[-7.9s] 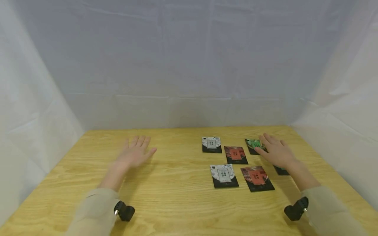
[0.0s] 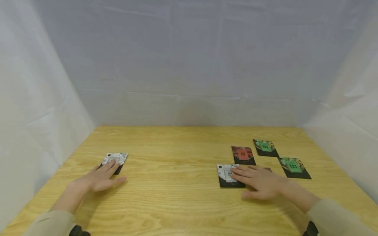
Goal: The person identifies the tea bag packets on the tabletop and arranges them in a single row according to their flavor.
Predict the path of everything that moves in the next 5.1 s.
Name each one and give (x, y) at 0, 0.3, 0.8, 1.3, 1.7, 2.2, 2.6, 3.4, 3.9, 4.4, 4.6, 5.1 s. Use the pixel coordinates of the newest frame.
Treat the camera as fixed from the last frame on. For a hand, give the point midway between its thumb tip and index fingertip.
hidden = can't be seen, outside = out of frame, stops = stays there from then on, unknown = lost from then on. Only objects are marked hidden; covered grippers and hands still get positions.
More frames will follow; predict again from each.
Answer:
white and black tea packet: (230, 176) (227, 176) (208, 176) (193, 173) (181, 171) (173, 168) (165, 166) (146, 164) stops
right hand: (230, 181) (225, 183) (206, 183) unknown

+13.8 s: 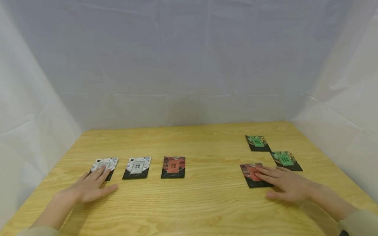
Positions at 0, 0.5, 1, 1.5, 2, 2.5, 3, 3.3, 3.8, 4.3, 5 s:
red and black tea packet: (256, 175) (245, 174) (233, 172) (224, 170) (215, 168) (209, 166) stops
right hand: (253, 181) (243, 179) (231, 177) (221, 175) (212, 172) (205, 171) unknown

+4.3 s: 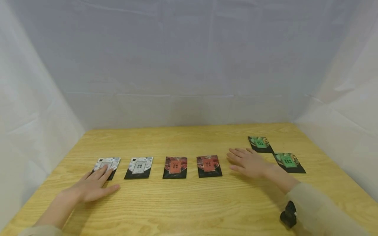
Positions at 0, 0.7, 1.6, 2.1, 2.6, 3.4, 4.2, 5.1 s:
green and black tea packet: (260, 144) (260, 144) (259, 145) (256, 148) (250, 151) (244, 160) (241, 165) (242, 164)
right hand: (222, 159) (246, 148) (250, 148) (248, 151) (244, 155) (239, 166) (236, 172) (239, 168)

